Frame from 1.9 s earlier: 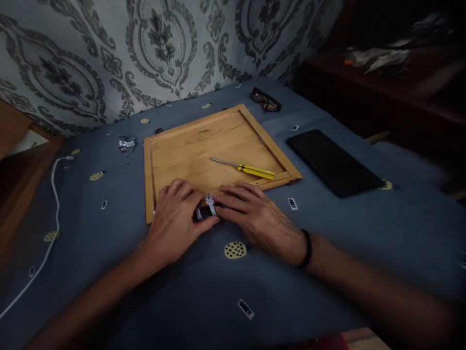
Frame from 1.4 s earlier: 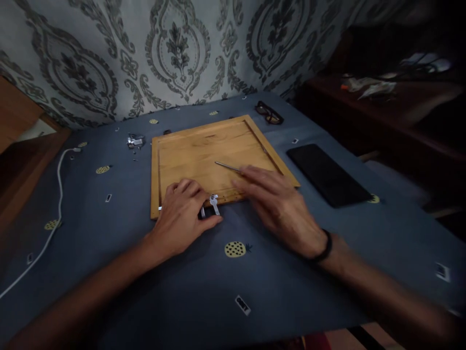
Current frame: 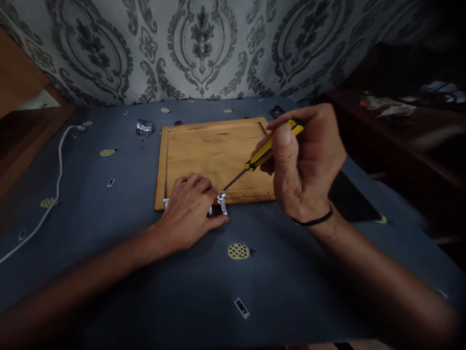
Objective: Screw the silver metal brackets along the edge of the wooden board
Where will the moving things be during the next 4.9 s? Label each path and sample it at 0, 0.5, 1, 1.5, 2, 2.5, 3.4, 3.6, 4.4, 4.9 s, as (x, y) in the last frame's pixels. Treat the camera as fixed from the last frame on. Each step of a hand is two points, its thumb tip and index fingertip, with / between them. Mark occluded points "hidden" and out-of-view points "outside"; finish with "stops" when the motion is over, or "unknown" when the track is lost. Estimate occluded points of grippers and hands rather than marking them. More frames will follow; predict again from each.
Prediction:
yellow and black screwdriver: (262, 156) (249, 163) (244, 167) (238, 163) (232, 166) (256, 157) (237, 171) (236, 172) (244, 166) (239, 169)
right hand: (273, 130)/(264, 132) (257, 142)/(251, 138) (248, 151)/(242, 148) (235, 162)/(229, 137) (218, 179)/(228, 166) (232, 162)/(264, 161) (218, 178)/(241, 174) (218, 182)/(237, 174) (224, 168)/(244, 166) (222, 177)/(235, 170)

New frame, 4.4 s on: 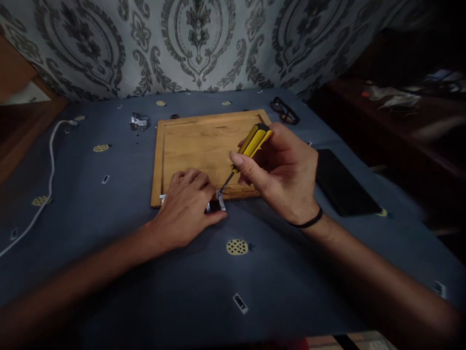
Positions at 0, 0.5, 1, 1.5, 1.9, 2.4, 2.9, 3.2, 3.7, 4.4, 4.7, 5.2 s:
yellow and black screwdriver: (243, 158) (238, 162) (235, 166) (234, 167) (245, 157) (238, 162) (229, 164) (231, 169) (234, 166) (242, 156) (239, 158) (234, 164)
right hand: (222, 161)/(243, 158) (220, 171)/(233, 163) (216, 181)/(235, 169) (217, 178)/(231, 164) (225, 166)/(243, 158) (219, 171)/(239, 164) (219, 178)/(225, 168) (215, 187)/(227, 163) (217, 179)/(230, 162) (229, 156)/(235, 153) (224, 161)/(229, 155) (219, 178)/(236, 162)

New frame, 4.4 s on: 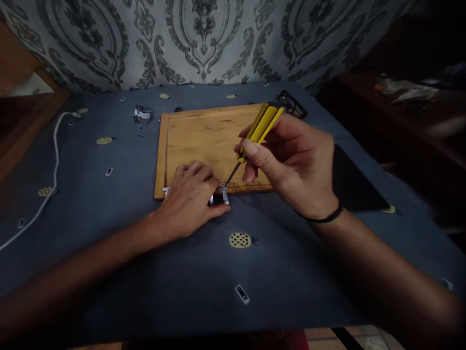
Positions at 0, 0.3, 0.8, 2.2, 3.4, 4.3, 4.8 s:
yellow and black screwdriver: (250, 145) (247, 147) (242, 154) (245, 148) (252, 152) (256, 150) (249, 155)
right hand: (237, 144)/(243, 143) (232, 150)/(237, 145) (226, 167)/(243, 152) (236, 156)/(234, 149) (231, 158)/(250, 150) (239, 156)/(251, 155) (232, 160)/(246, 158)

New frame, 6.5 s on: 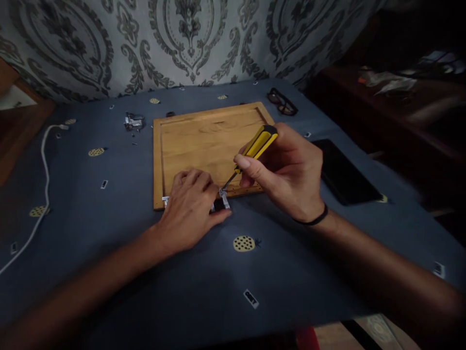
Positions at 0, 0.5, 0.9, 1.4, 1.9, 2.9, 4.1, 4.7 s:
yellow and black screwdriver: (246, 159) (240, 162) (236, 162) (258, 159) (247, 165) (244, 167) (246, 166) (266, 160)
right hand: (229, 168)/(250, 162) (226, 174)/(233, 166) (227, 174)/(227, 165) (238, 165)/(260, 163) (229, 172)/(248, 167) (229, 180)/(238, 171) (233, 175)/(243, 174) (239, 163)/(267, 164)

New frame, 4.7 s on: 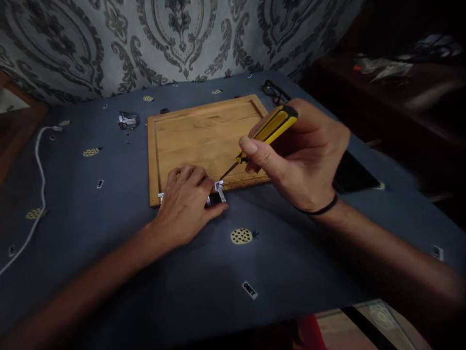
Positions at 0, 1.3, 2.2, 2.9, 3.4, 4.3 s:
yellow and black screwdriver: (254, 147) (244, 151) (239, 155) (259, 140) (241, 152) (242, 154)
right hand: (227, 151)/(257, 152) (226, 156)/(249, 155) (222, 160)/(236, 155) (242, 135)/(265, 148) (222, 154)/(248, 158) (223, 158)/(250, 158)

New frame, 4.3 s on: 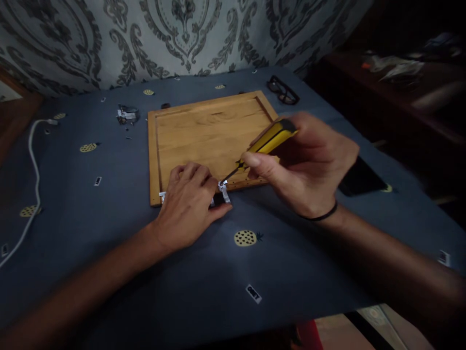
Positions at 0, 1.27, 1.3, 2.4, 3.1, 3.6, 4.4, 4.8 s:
yellow and black screwdriver: (256, 153) (249, 157) (249, 157) (251, 157) (275, 138) (250, 152) (250, 160) (260, 152)
right hand: (235, 157)/(264, 158) (229, 164)/(243, 160) (228, 162)/(246, 161) (228, 170)/(247, 163) (243, 152)/(279, 149) (229, 166)/(261, 161) (227, 171)/(244, 165) (234, 158)/(251, 159)

